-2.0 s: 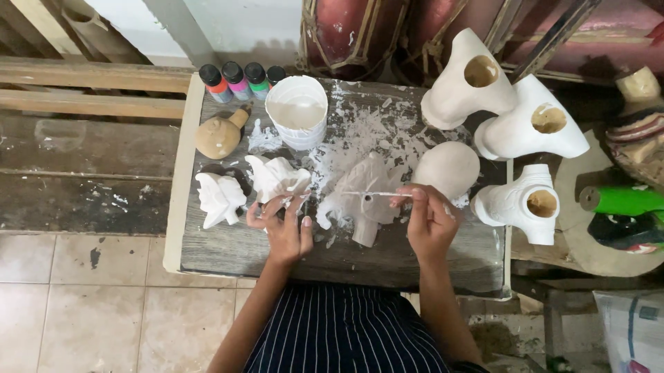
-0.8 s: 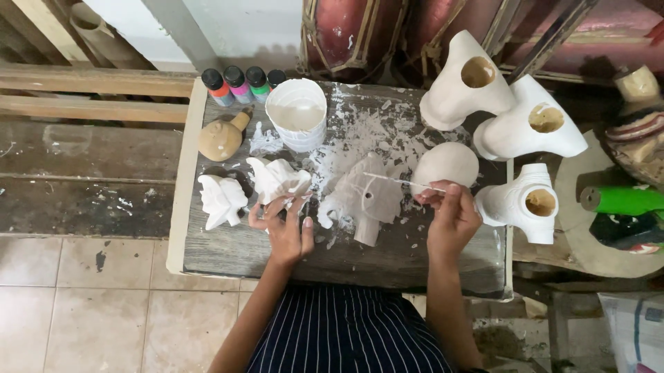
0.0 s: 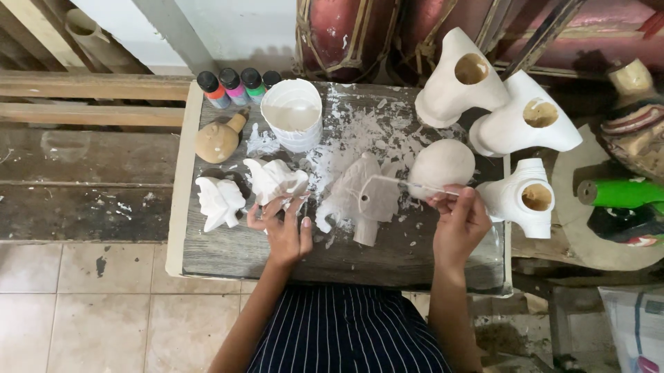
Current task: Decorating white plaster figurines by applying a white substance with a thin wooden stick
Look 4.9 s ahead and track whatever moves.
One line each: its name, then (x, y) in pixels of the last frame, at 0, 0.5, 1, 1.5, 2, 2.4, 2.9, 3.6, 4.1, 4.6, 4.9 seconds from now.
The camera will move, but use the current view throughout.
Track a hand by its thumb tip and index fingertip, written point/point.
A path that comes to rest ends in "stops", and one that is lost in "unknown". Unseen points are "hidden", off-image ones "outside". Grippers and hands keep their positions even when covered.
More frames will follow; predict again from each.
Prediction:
thin paint-coated stick brush: (417, 185) (419, 198) (411, 177) (419, 205) (422, 207) (427, 190) (428, 198) (430, 182) (419, 218) (425, 187) (421, 217)
right hand: (470, 191)/(447, 190) (473, 198)/(450, 197) (458, 187)/(436, 185) (473, 199)/(448, 203) (478, 204)/(453, 206) (478, 197)/(455, 194) (479, 201)/(456, 199) (463, 195)/(445, 188) (468, 209)/(443, 215) (468, 196)/(444, 195) (471, 206)/(445, 215)

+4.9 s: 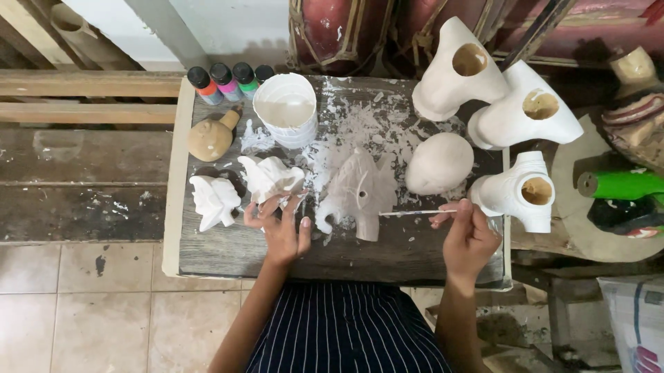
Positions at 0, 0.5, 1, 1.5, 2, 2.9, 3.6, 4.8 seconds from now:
thin paint-coated stick brush: (419, 212) (427, 190) (429, 198) (426, 214) (431, 203) (433, 202) (432, 212) (412, 202)
right hand: (469, 200)/(444, 210) (473, 197)/(447, 196) (480, 198)/(452, 200) (477, 205)/(449, 212) (479, 207)/(450, 208) (482, 209)/(453, 207) (478, 209)/(452, 213) (456, 196)/(431, 202)

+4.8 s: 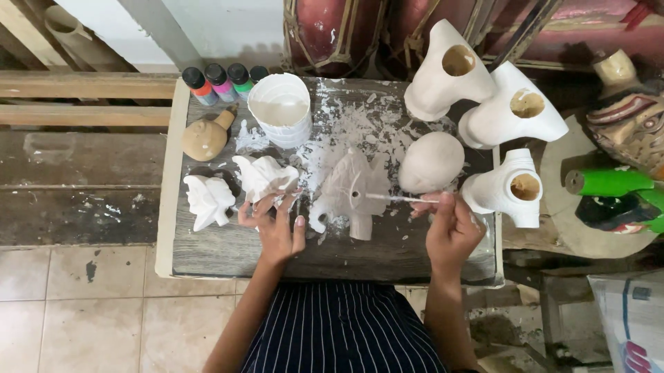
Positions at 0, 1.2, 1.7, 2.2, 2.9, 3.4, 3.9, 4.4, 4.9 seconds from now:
thin paint-coated stick brush: (405, 199) (394, 184) (384, 197) (385, 168) (377, 188) (347, 112) (280, 100) (297, 88) (329, 105)
right hand: (448, 192)/(424, 198) (437, 186)/(415, 190) (414, 183)/(395, 196) (424, 171)/(405, 170) (417, 175)/(397, 185) (395, 108)/(373, 110) (283, 87)/(285, 97) (320, 70)/(309, 79) (380, 89)/(361, 96)

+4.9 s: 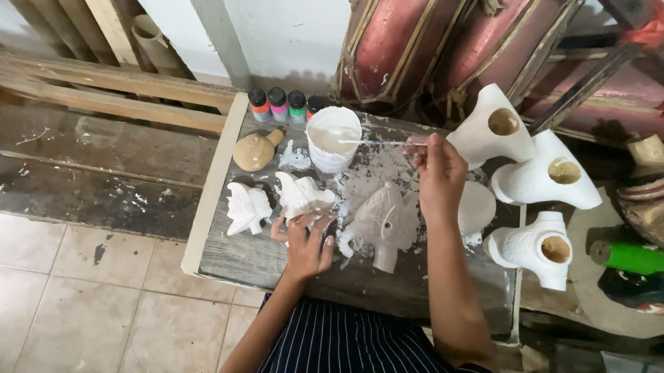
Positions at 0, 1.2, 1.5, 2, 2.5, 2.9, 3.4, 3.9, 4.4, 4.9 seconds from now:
thin paint-coated stick brush: (384, 143) (423, 230) (424, 220) (423, 219) (422, 216) (424, 213) (423, 226) (422, 232) (423, 225) (420, 226)
left hand: (334, 239)/(334, 216) (362, 260)/(344, 228) (359, 258)/(344, 228) stops
right hand: (435, 137)/(414, 140) (476, 235)/(457, 236) (475, 229)/(455, 228) (475, 226)/(455, 228) (473, 224)/(451, 224) (475, 224)/(456, 224) (477, 224)/(454, 230) (475, 229)/(453, 233) stops

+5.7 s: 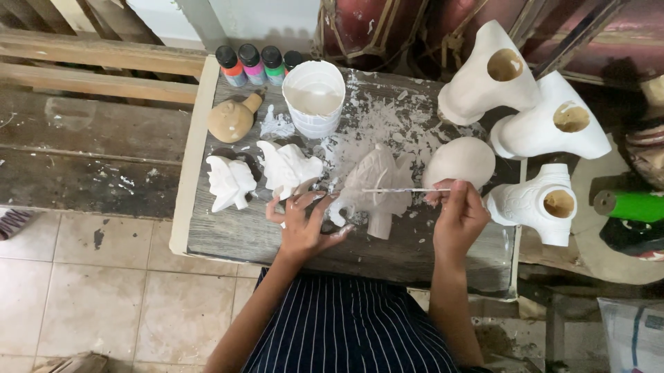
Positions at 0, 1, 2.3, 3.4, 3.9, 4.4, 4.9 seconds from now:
thin paint-coated stick brush: (408, 190) (414, 175) (417, 185) (425, 190) (429, 196) (436, 200) (439, 194)
right hand: (463, 181)/(438, 189) (471, 176)/(447, 178) (474, 181)/(450, 184) (482, 192)/(461, 195) (492, 200)/(468, 201) stops

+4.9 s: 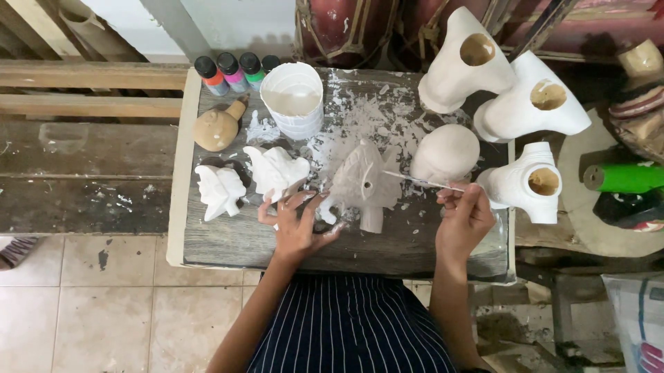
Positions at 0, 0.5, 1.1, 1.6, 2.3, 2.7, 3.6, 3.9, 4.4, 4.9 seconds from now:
thin paint-coated stick brush: (424, 182) (422, 194) (425, 199) (399, 198) (403, 170) (396, 182) (403, 186) (404, 168) (401, 178) (411, 175)
right hand: (476, 187)/(456, 189) (478, 189)/(456, 193) (481, 192)/(457, 197) (451, 182)/(427, 191) (456, 174)/(431, 177) (450, 178)/(428, 184) (455, 179)/(433, 184) (458, 174)/(436, 174) (457, 173)/(432, 179) (465, 178)/(443, 179)

